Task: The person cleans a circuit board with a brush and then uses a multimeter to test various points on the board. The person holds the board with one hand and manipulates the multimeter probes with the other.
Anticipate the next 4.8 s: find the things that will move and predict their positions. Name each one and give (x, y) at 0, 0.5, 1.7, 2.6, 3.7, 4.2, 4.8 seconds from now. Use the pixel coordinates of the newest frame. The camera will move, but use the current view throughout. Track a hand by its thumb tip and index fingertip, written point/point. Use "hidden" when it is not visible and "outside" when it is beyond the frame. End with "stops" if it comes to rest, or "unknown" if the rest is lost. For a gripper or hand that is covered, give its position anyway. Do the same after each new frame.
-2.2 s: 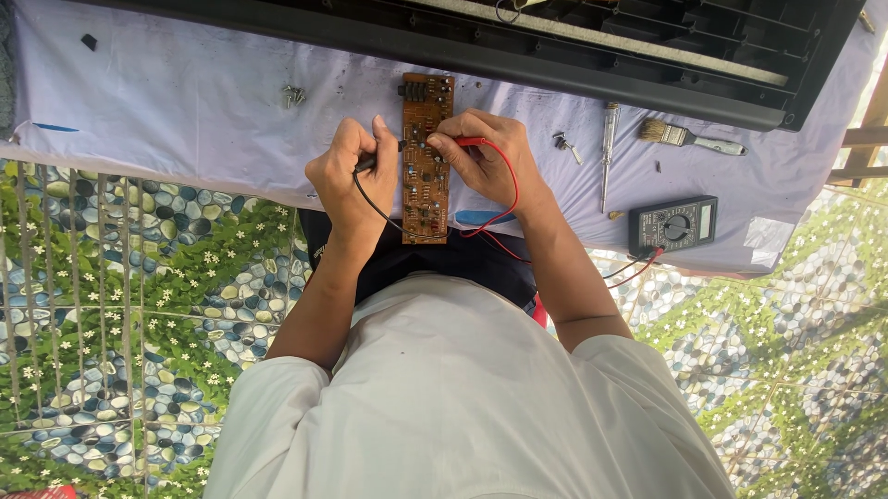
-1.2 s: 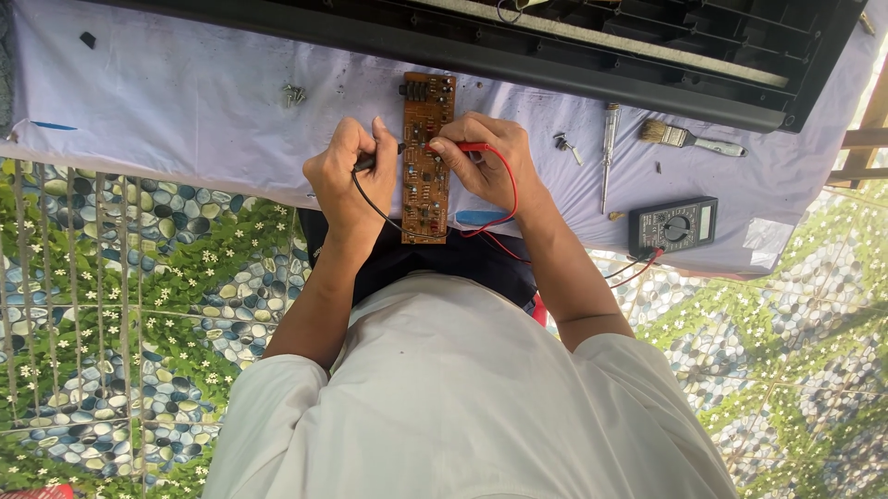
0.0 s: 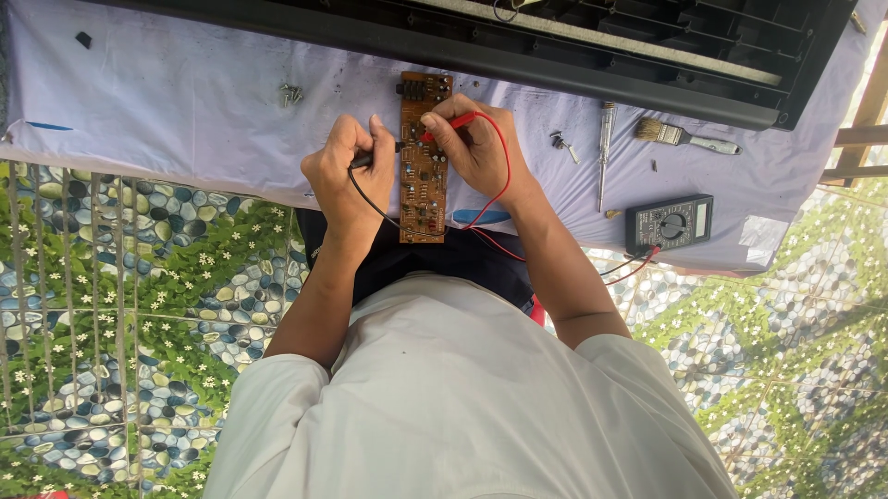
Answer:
red multimeter probe: (448, 126) (443, 145) (464, 149) stops
black multimeter probe: (373, 157) (372, 163) (370, 169) (390, 172) (387, 173) stops
left hand: (375, 119)/(364, 161) (369, 125)/(365, 167) (370, 132)/(367, 177) (390, 132)/(387, 178) (389, 133)/(384, 178) (387, 135)/(385, 181) (380, 136)/(382, 178)
right hand: (427, 119)/(434, 127) (418, 139)/(429, 145) (447, 133)/(450, 143) (447, 136)/(452, 146) (447, 137)/(450, 146) (445, 140)/(448, 150) (443, 144)/(443, 152)

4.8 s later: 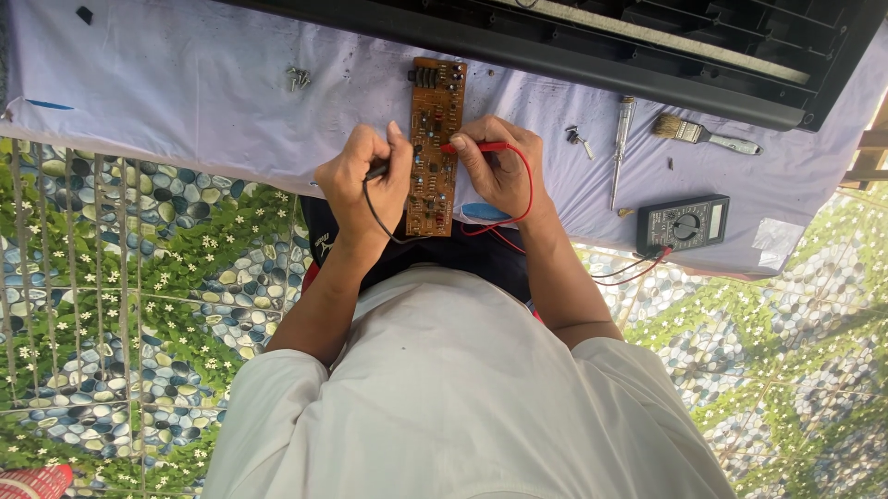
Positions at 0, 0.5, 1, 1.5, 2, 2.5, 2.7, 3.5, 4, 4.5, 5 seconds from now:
red multimeter probe: (473, 147) (462, 153) (470, 153) (466, 156) (466, 155) (461, 158) (460, 157) (459, 161) stops
black multimeter probe: (388, 166) (376, 170) (378, 178) (390, 183) (388, 186) (379, 183) (380, 183) (378, 185) stops
left hand: (389, 125)/(390, 169) (377, 131)/(370, 175) (381, 137)/(374, 184) (393, 147)/(387, 192) (390, 146)/(383, 194) (377, 145)/(373, 192) (380, 145)/(374, 193) (379, 147)/(374, 194) (379, 148)/(375, 194) stops
right hand: (454, 135)/(454, 143) (438, 143)/(440, 149) (448, 141)/(448, 148) (443, 143)/(444, 153) (444, 143)/(445, 153) (437, 148)/(442, 157) (438, 146)/(441, 156) (436, 151)/(441, 160) stops

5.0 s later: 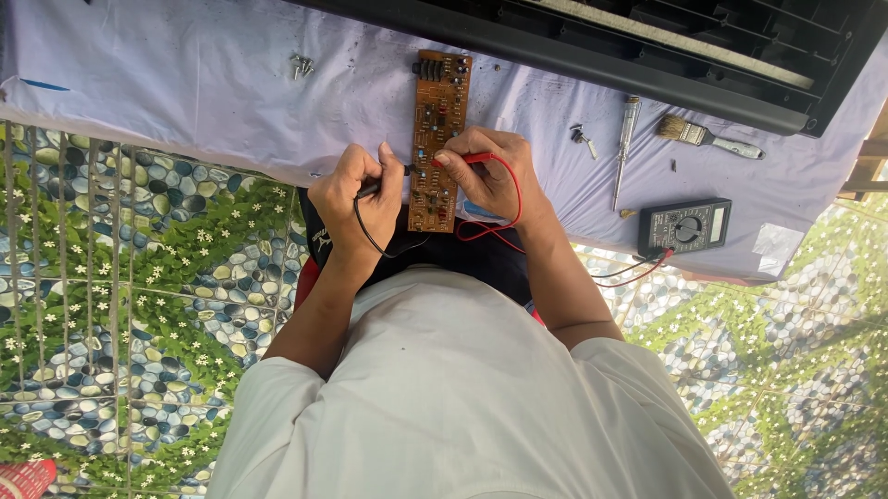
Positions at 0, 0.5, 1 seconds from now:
red multimeter probe: (463, 159) (488, 153) (514, 184)
black multimeter probe: (380, 183) (379, 190) (401, 197)
left hand: (381, 146)/(376, 190) (381, 150)/(376, 197) (411, 157)/(394, 198)
right hand: (438, 149)/(443, 158) (463, 141)/(465, 151) (500, 176)/(503, 179)

